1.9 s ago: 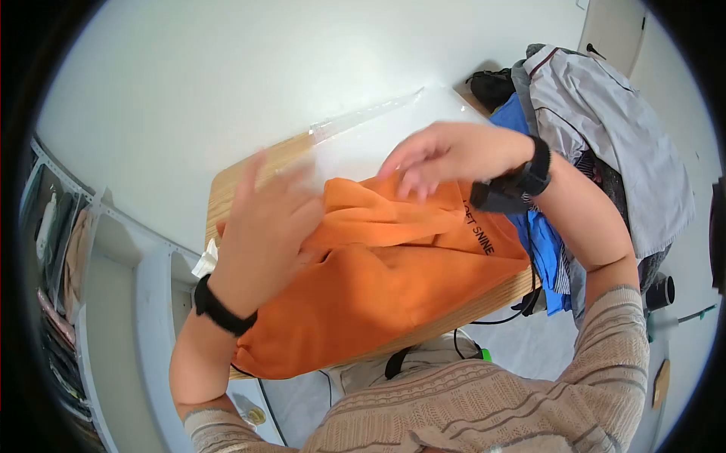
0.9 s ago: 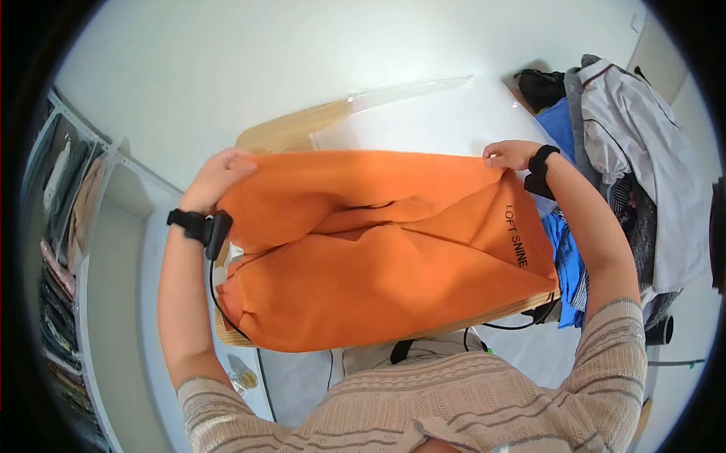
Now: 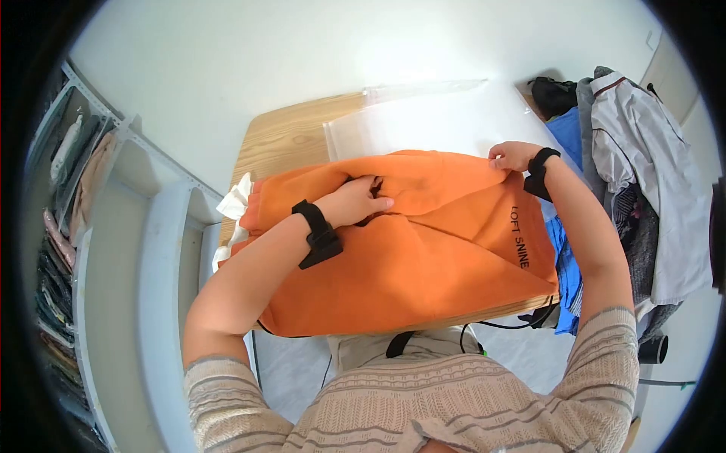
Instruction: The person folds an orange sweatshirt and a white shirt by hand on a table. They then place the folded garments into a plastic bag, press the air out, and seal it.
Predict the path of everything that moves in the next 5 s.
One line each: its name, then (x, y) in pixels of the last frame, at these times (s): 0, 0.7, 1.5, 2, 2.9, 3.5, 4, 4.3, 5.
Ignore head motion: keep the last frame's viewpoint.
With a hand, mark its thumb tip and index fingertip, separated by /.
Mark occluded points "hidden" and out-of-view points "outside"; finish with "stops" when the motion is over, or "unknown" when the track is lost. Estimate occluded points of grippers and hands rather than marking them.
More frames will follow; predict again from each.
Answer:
orange sweatshirt with white hem: (397, 240) (396, 238) (378, 232) (367, 243) (381, 246) (389, 247) (390, 235) (381, 249) (405, 247)
left hand: (392, 198)/(386, 194) (395, 186)/(397, 188) (393, 283)/(399, 247) (272, 200)/(272, 195) (330, 224)/(346, 200) (370, 240)/(376, 233) (388, 258)/(396, 249) (357, 239)/(360, 214) (326, 233)/(343, 209)
right hand: (492, 166)/(492, 166) (491, 166)/(492, 168) (409, 201)/(408, 171) (400, 252)/(399, 207) (423, 172)/(427, 165) (438, 218)/(417, 197) (430, 239)/(401, 198) (426, 249)/(400, 209) (443, 232)/(423, 205)

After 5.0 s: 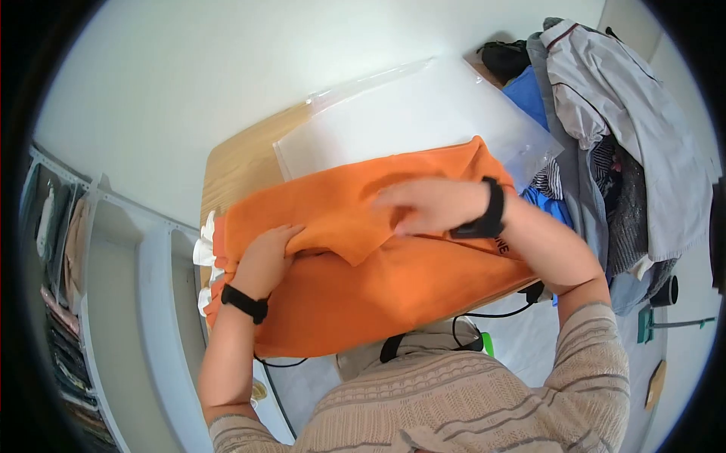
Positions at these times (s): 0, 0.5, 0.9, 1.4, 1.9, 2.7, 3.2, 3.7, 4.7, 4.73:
orange sweatshirt with white hem: (369, 255) (378, 251) (371, 258) (362, 261) (380, 255) (364, 263) (322, 279) (311, 266) (352, 265) (354, 264)
left hand: (290, 256)/(301, 229) (291, 259)/(302, 229) (267, 250)/(281, 219) (285, 272)/(298, 236) (278, 272)/(296, 237) (240, 281)/(264, 247) (207, 265)/(210, 228) (207, 280)/(223, 276) (184, 210)/(212, 200) (205, 198)/(234, 190)
right hand: (399, 234)/(375, 209) (468, 158)/(479, 157) (466, 170)/(477, 166) (464, 157)/(476, 158) (483, 150)/(476, 145) (444, 182)/(418, 167) (369, 322)/(343, 287) (370, 332)/(345, 287) (362, 313)/(352, 265) (363, 310)/(354, 267)

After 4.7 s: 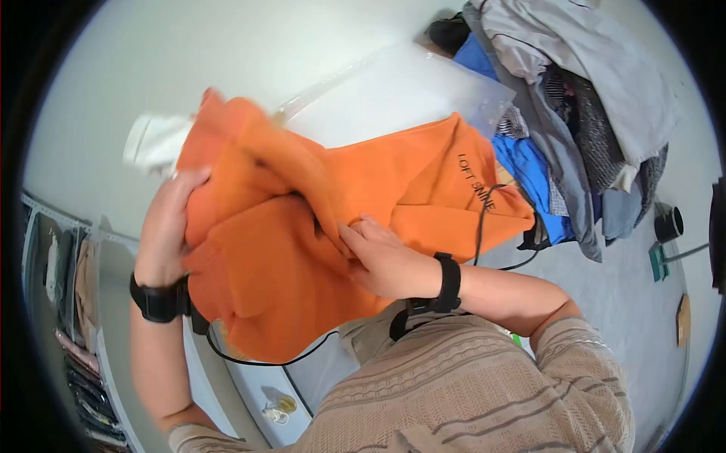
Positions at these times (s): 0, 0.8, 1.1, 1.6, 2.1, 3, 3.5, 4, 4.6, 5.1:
orange sweatshirt with white hem: (335, 215) (431, 209) (447, 201) (444, 206) (427, 209) (440, 197) (435, 186) (349, 214) (355, 211) (356, 196)
left hand: (201, 169)/(224, 164) (416, 279)/(424, 192) (437, 250)/(436, 174) (436, 246)/(436, 183) (359, 250)/(352, 199) (359, 198)/(358, 188) (394, 193)/(402, 175) (278, 242)/(265, 220) (355, 304)/(337, 249) (349, 292)/(352, 257)
right hand: (356, 267)/(340, 229) (442, 168)/(417, 152) (505, 174)/(481, 156) (606, 230)/(587, 212) (469, 217)/(493, 160) (513, 207)/(547, 180) (509, 204)/(527, 185) (434, 258)/(435, 240) (368, 136)/(373, 142) (364, 110)/(362, 109)

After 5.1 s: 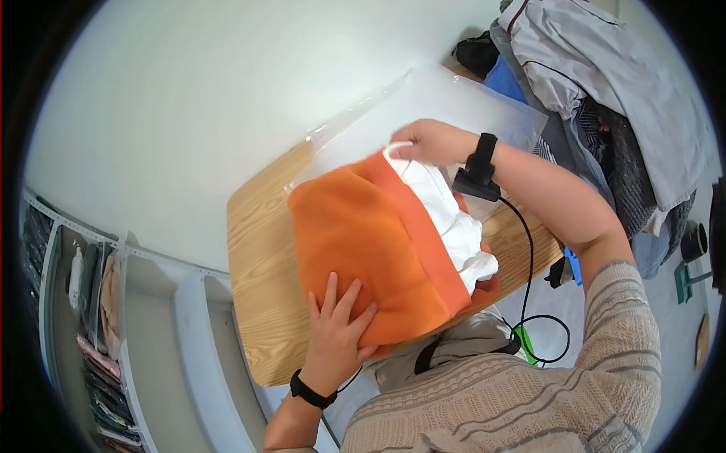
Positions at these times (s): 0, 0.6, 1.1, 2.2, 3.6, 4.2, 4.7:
orange sweatshirt with white hem: (383, 249) (393, 245) (378, 267) (408, 270) (488, 240) stops
clear plastic zip bag: (403, 113) (403, 113) (403, 113) (403, 113) (403, 113) (384, 174) (391, 168)
left hand: (373, 340)/(377, 310) (393, 348)/(392, 301) (373, 355)/(374, 318) (367, 335)/(365, 307) (316, 212)/(315, 189) (318, 209)/(321, 195) (309, 195)/(309, 198)
right hand: (392, 156)/(389, 152) (440, 199)/(435, 165) (461, 296)/(440, 278) (462, 336)/(428, 335) (562, 294)/(545, 261) (559, 296)/(542, 265) (558, 297)/(539, 267)

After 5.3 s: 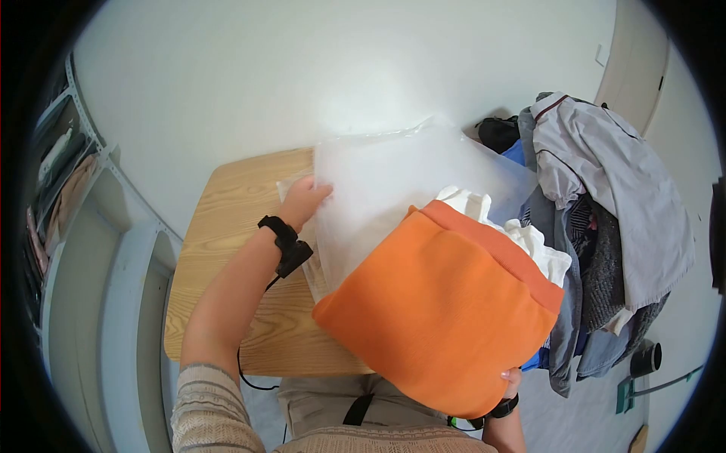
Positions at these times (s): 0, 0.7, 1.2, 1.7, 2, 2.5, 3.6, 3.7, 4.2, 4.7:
orange sweatshirt with white hem: (445, 300) (447, 303) (449, 302) (451, 301) (450, 309) (452, 324) (421, 324) (417, 324) (403, 340) (428, 352)
clear plastic zip bag: (403, 187) (249, 171) (265, 239) (277, 257) (301, 249) stops
left hand: (331, 185)/(333, 187) (165, 213)/(174, 205) (170, 282)/(181, 276) (240, 353)/(256, 364) (338, 380)/(327, 322) (433, 399)/(459, 371) (410, 394)/(425, 349) (403, 400)/(421, 351) (319, 314)/(338, 302) (377, 350)/(373, 293)
right hand: (503, 372)/(488, 342) (503, 373)/(491, 345) (505, 369)/(493, 342) (511, 364)/(496, 343) (513, 363)/(498, 344) (513, 370)/(501, 349) (483, 358)/(464, 323) (478, 367)/(459, 339) (468, 384)/(457, 357) (477, 396)/(470, 379)

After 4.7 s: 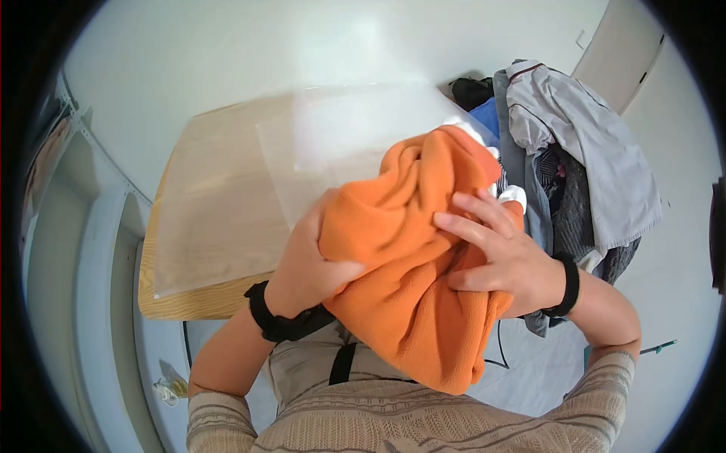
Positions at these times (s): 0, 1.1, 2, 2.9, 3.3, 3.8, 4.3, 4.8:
orange sweatshirt with white hem: (420, 255) (389, 308) (520, 238) (463, 268) (252, 335) (278, 291) (269, 310) (248, 191)
clear plastic zip bag: (278, 181) (278, 181) (252, 195) (259, 196) (220, 180) (196, 192) (206, 194) (223, 172)
left hand: (368, 256)/(364, 197) (318, 355)/(315, 284) (202, 286)/(199, 284) (222, 296)/(243, 272) (229, 280)/(221, 226) (179, 285)/(164, 224) (213, 276)/(249, 232) (271, 354)/(298, 332)
right hand: (470, 306)/(462, 284) (424, 350)/(400, 336) (508, 253)/(495, 167) (475, 306)/(450, 225) (275, 349)/(231, 269) (261, 277)/(244, 243) (197, 232)/(175, 201) (220, 146)/(236, 100)

